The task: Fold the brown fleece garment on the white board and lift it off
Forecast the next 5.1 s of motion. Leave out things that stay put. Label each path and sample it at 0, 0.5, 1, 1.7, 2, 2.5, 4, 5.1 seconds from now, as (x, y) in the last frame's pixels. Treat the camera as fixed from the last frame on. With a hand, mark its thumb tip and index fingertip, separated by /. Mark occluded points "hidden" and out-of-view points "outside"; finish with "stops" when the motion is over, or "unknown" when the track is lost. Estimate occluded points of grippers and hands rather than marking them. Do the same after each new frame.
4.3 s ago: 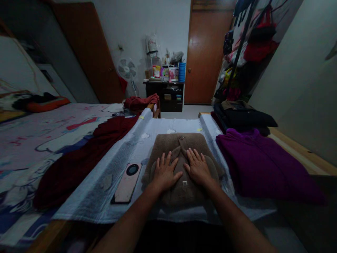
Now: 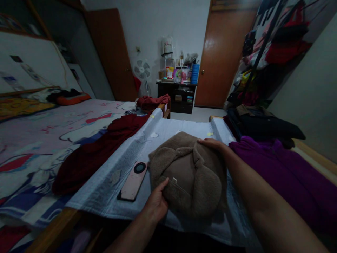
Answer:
brown fleece garment: (187, 174) (189, 174) (190, 170) (183, 177) (182, 179) (182, 180) (182, 179) (289, 162)
left hand: (170, 179)/(170, 176) (176, 179)/(175, 178) (165, 164)/(166, 160) (170, 146)/(170, 141) (183, 160)/(185, 151) (186, 173)/(189, 163) (164, 180)/(165, 176) (249, 143)/(256, 144)
right hand: (202, 140)/(203, 138) (202, 138)/(202, 137) (207, 147)/(208, 145) (210, 183)/(217, 173) (196, 164)/(194, 153) (190, 166)/(189, 155) (200, 150)/(199, 158) outside/(330, 155)

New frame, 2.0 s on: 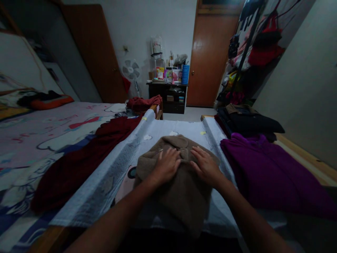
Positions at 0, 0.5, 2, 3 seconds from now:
brown fleece garment: (179, 179) (178, 180) (179, 179) (273, 154)
left hand: (179, 160)/(180, 151) (182, 173)/(185, 163) (161, 182)/(162, 179) (239, 140)/(245, 140)
right hand: (192, 163)/(189, 152) (186, 166)/(184, 155) (195, 149)/(194, 157) (321, 140)/(305, 145)

